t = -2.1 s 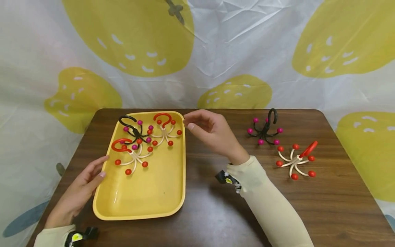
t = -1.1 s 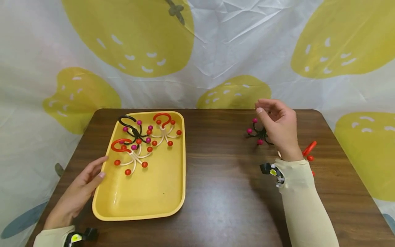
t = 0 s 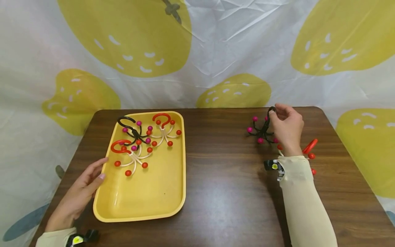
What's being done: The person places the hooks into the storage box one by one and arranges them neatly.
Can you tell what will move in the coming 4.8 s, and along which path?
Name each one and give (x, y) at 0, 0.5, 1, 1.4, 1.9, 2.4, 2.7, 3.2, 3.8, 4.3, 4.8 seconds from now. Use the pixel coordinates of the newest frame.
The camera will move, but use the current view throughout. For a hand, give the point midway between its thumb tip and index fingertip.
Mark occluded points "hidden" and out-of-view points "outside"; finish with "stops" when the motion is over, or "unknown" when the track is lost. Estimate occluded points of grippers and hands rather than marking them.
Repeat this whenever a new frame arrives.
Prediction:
black multi-prong hook with pink beads: (265, 128) (265, 129) (264, 128) (257, 125) (246, 123) (228, 124) (223, 125) (208, 127) (186, 135) (172, 140) (164, 143)
right hand: (270, 108) (267, 110) (268, 110) (262, 107) (251, 104) (235, 105) (228, 105) (210, 108) (185, 115) (171, 121) (161, 124)

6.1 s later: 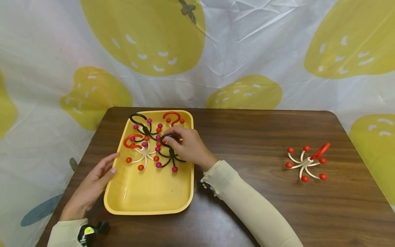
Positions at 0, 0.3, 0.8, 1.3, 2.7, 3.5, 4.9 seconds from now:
right hand: (168, 136) (168, 137) (173, 132) (181, 128) (227, 120) (284, 120) (314, 142)

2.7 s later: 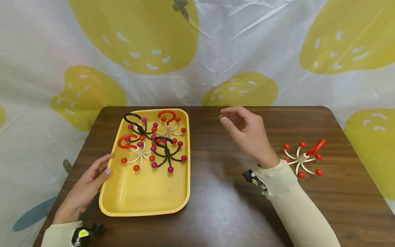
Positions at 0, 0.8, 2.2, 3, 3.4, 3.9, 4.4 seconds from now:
white multi-prong hook with red top and beads: (303, 158) (303, 158) (303, 158) (303, 158) (304, 160) (298, 152) (293, 145)
right hand: (222, 118) (280, 117) (310, 138) (311, 143) (312, 141) (307, 134) (305, 125)

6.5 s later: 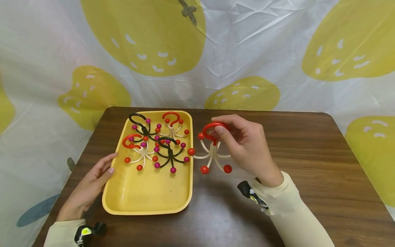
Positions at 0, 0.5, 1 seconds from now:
white multi-prong hook with red top and beads: (214, 149) (185, 153) (161, 160)
right hand: (214, 127) (184, 131) (158, 139)

